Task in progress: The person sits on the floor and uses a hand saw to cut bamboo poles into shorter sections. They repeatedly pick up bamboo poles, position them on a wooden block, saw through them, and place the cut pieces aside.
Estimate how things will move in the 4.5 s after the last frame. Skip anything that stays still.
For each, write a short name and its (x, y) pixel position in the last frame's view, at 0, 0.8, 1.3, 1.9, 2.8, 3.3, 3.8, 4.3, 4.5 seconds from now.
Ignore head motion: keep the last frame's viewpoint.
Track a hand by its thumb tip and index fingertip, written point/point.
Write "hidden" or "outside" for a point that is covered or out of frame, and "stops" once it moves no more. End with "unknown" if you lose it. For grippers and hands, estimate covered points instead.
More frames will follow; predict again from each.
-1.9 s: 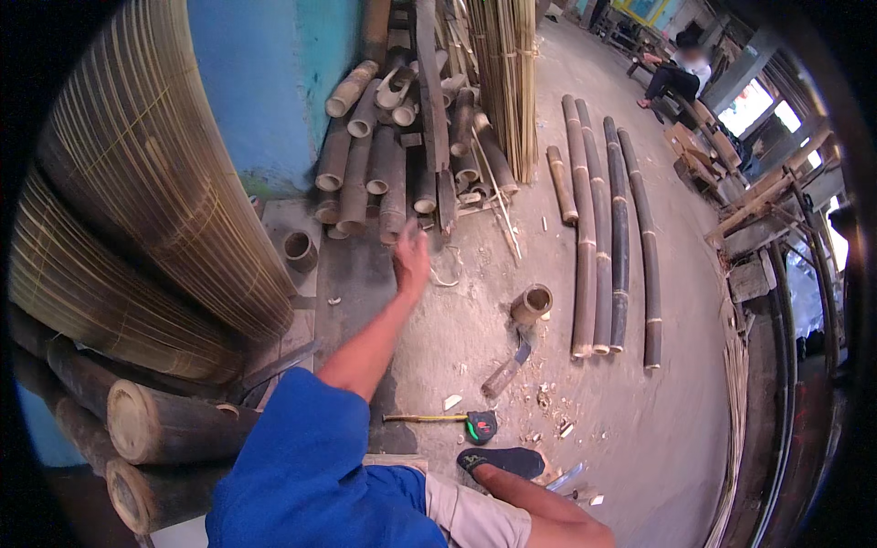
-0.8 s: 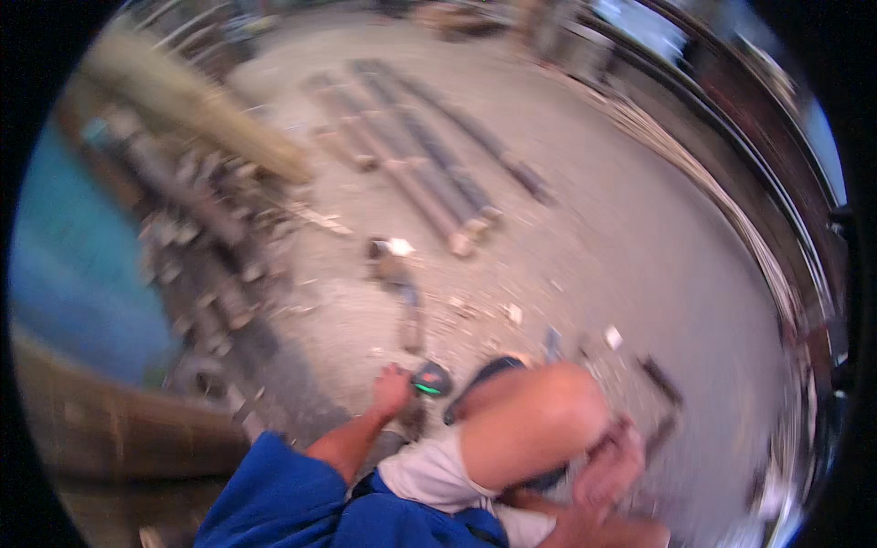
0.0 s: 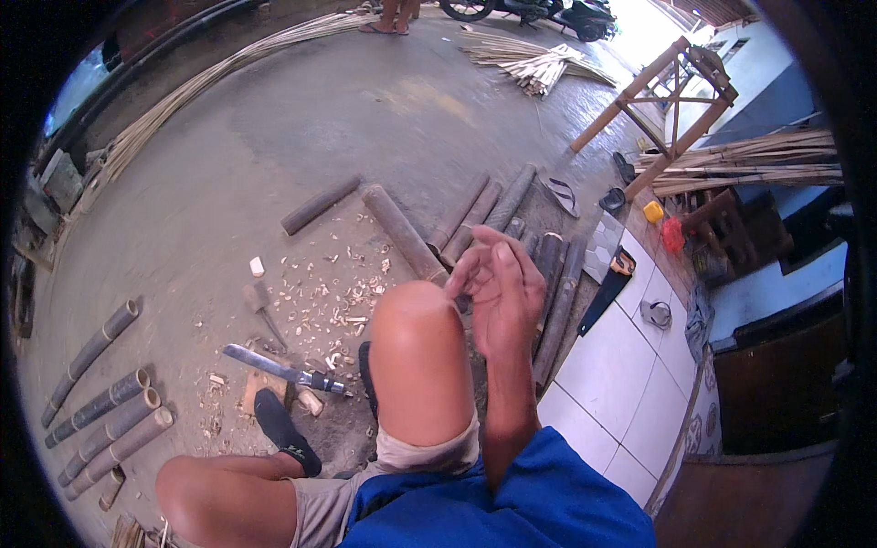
brown bamboo pole: (560, 310) (560, 310) (560, 310) (563, 313) (275, 332) (231, 346) (223, 339) (221, 341) (242, 340)
dark bamboo pole with a pale node ring: (544, 281) (544, 281) (541, 313) (540, 317) (540, 317) (547, 304) (485, 249) (223, 296) (216, 292)
left hand: (241, 464)/(235, 460) (234, 436)/(225, 428) (229, 430)/(218, 418) (220, 439)/(205, 423) (239, 342)/(241, 292) (231, 409)/(209, 385) (220, 380)/(204, 353) (192, 384)/(170, 387) (184, 390)/(170, 395)
right hand: (496, 252)/(471, 239) (491, 356)/(510, 344) (504, 385)/(533, 380) (555, 345)/(545, 351) (389, 378)/(381, 336) (530, 350)/(558, 342) (499, 323)/(520, 307) (310, 291)/(295, 260) (292, 295)/(277, 266)

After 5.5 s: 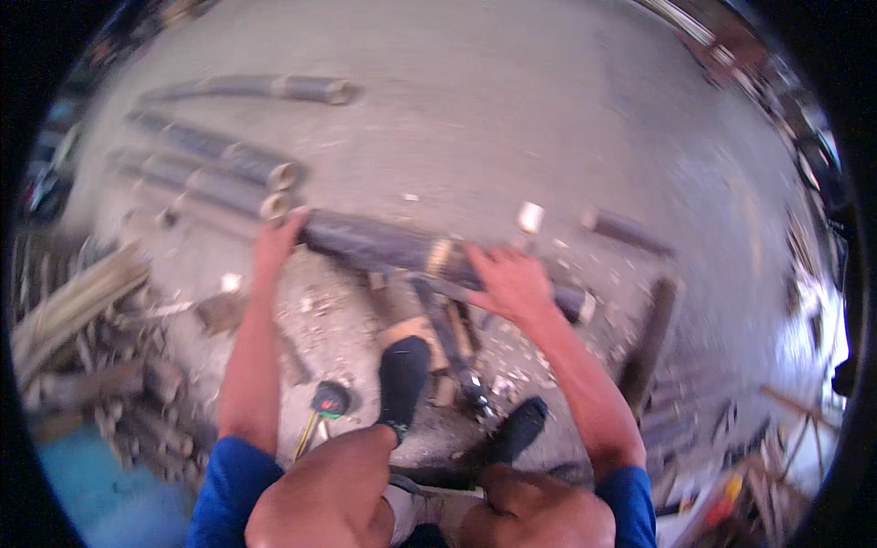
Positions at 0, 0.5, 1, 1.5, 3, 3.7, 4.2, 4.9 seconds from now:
brown bamboo pole: (441, 285) (426, 282) (472, 288) (464, 278) hidden hidden hidden (429, 277)
dark bamboo pole with a pale node ring: (438, 255) (457, 262) (587, 294) (595, 385) (452, 274) (420, 259) (416, 258) (444, 245)
small dark pencil: hidden hidden hidden hidden hidden (588, 326) (565, 312) (577, 330)
left hand: (303, 213)/(296, 228) (294, 206)/(291, 216) (369, 247)/(351, 214) (448, 296)/(461, 252) (303, 220)/(297, 242) (279, 216)/(275, 219) (279, 211)/(280, 223) (323, 189)/(294, 185)
right hand: (466, 295)/(472, 248) (463, 291)/(469, 243) (569, 344)/(600, 319) (558, 423)/(585, 419) (466, 305)/(474, 264) (585, 327)/(586, 319) (564, 314)/(564, 317) (570, 326)/(571, 326)

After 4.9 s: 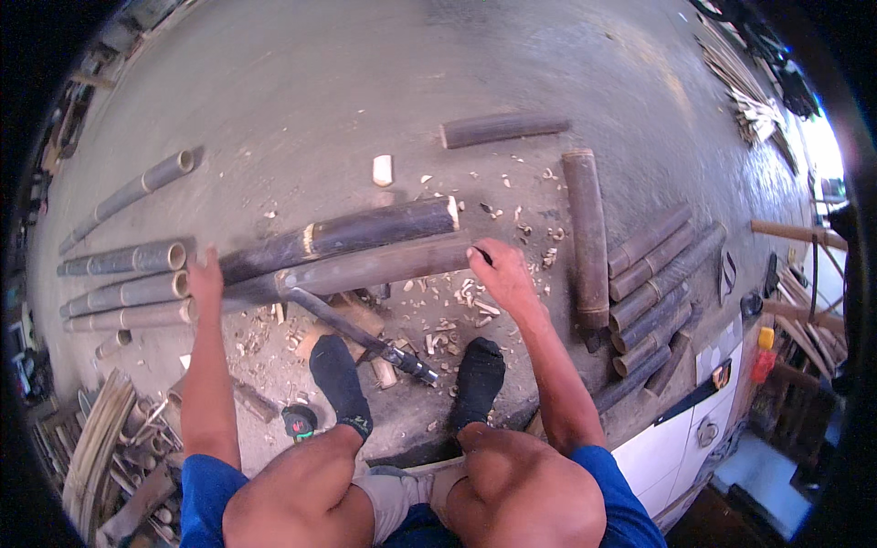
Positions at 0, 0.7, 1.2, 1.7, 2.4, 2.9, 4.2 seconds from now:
brown bamboo pole: (343, 270) (315, 276) (226, 265) (288, 250) (229, 304) (139, 279) (233, 270)
dark bamboo pole with a pale node ring: (336, 236) (303, 244) (328, 251) (342, 227) (357, 260) stops
left hand: (211, 247)/(193, 256) (452, 259)/(423, 228) (324, 171)/(307, 156) (285, 206)/(284, 197) (224, 223)/(230, 211) (110, 216)/(114, 198) (230, 253)/(215, 207)
right hand: (470, 255)/(476, 254) (470, 253)/(474, 246) (404, 248)/(408, 204) (383, 310)/(401, 263) (553, 338)/(563, 333) (642, 407)/(646, 414) (648, 410)/(646, 416)

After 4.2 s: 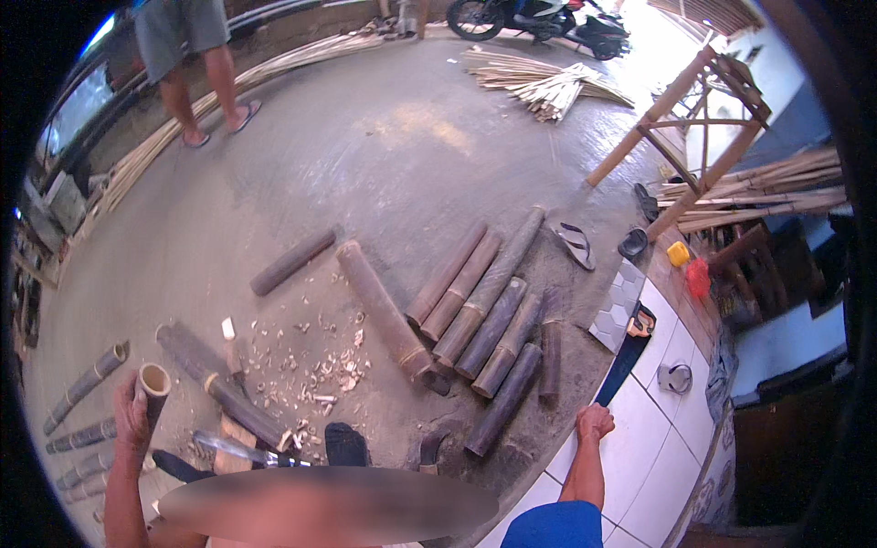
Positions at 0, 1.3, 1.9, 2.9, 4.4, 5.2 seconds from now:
brown bamboo pole: (151, 408) (148, 418) (197, 387) (190, 424) stops
hand saw with black and orange handle: (626, 355) (603, 384) (543, 429) (578, 437) (204, 365) (215, 368)
left hand: (143, 393)/(134, 372) (139, 369)/(131, 351) (195, 350)/(189, 340) (225, 352)/(215, 356) (216, 346)/(217, 355) (234, 364)/(216, 355)
right hand: (587, 409)/(592, 415) (544, 436)/(545, 443) (590, 397)/(606, 384) (652, 398)/(660, 384) (254, 412)/(257, 377) (264, 420)/(263, 382)

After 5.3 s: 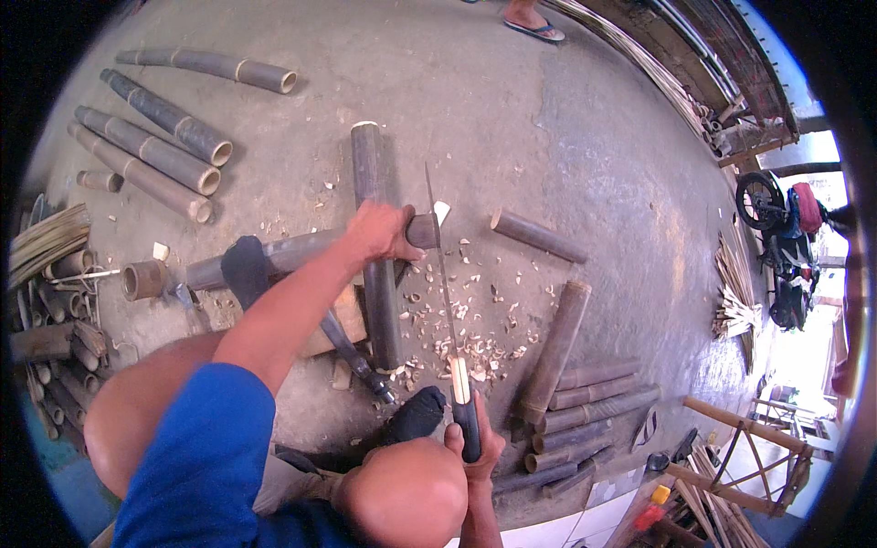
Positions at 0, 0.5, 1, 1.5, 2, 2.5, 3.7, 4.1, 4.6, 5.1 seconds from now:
hand saw with black and orange handle: (451, 326) (451, 326) (449, 319) (449, 307) (446, 300) (448, 310) (436, 228) (439, 249) (435, 278) (437, 269)
left hand: (419, 258)/(404, 221) (418, 257)/(405, 224) (420, 256)/(405, 221) (419, 257)/(405, 223) (418, 258)/(403, 226) (418, 256)/(403, 226) (419, 256)/(404, 219) (418, 261)/(401, 230) (401, 247)/(396, 210) (396, 245)/(395, 213)
right hand: (446, 412)/(477, 375) (446, 411)/(475, 376) (446, 404)/(471, 370) (443, 397)/(468, 365) (443, 386)/(468, 354) (445, 398)/(471, 367) (436, 318)/(457, 293) (435, 344)/(458, 316) (429, 357)/(459, 322) (425, 351)/(452, 318)

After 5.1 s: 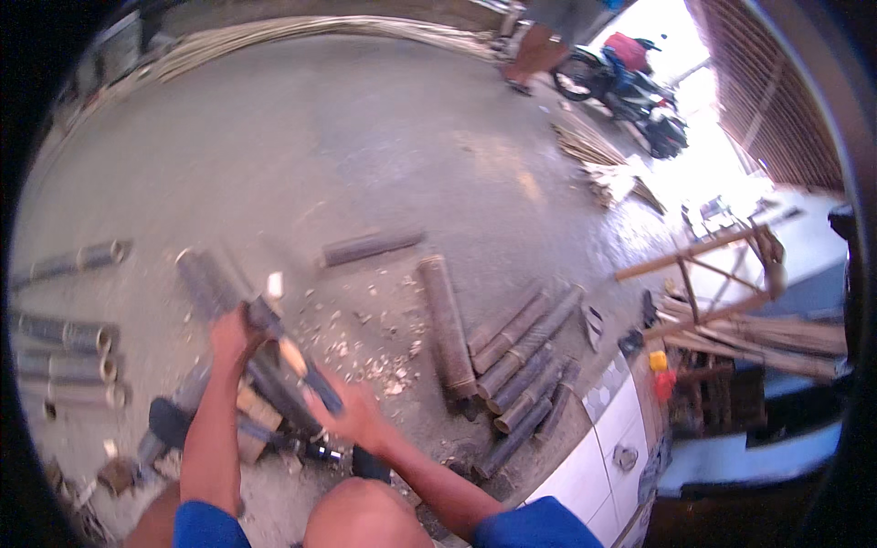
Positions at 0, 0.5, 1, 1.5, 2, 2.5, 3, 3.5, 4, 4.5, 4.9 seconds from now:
hand saw with black and orange handle: (279, 334) (287, 338) (291, 343) (295, 346) (298, 350) (311, 359) (305, 365) (306, 366) (309, 368) (318, 375) (322, 378)
left hand: (260, 331)/(245, 306) (278, 332)/(252, 309) (278, 331)/(251, 310) (277, 334)/(252, 313) (274, 331)/(253, 311) (274, 333)/(255, 314) (263, 335)/(242, 309) (261, 336)/(242, 315) (262, 337)/(245, 312) (272, 334)/(254, 316) (270, 332)/(250, 313)
right hand: (313, 402)/(318, 364) (327, 409)/(334, 370) (333, 413)/(338, 375) (338, 417)/(343, 376) (342, 418)/(346, 382) (352, 427)/(354, 388) (339, 431)/(344, 390) (335, 430)/(338, 388) (347, 432)/(351, 397) (358, 437)/(363, 399) (358, 441)/(364, 402)

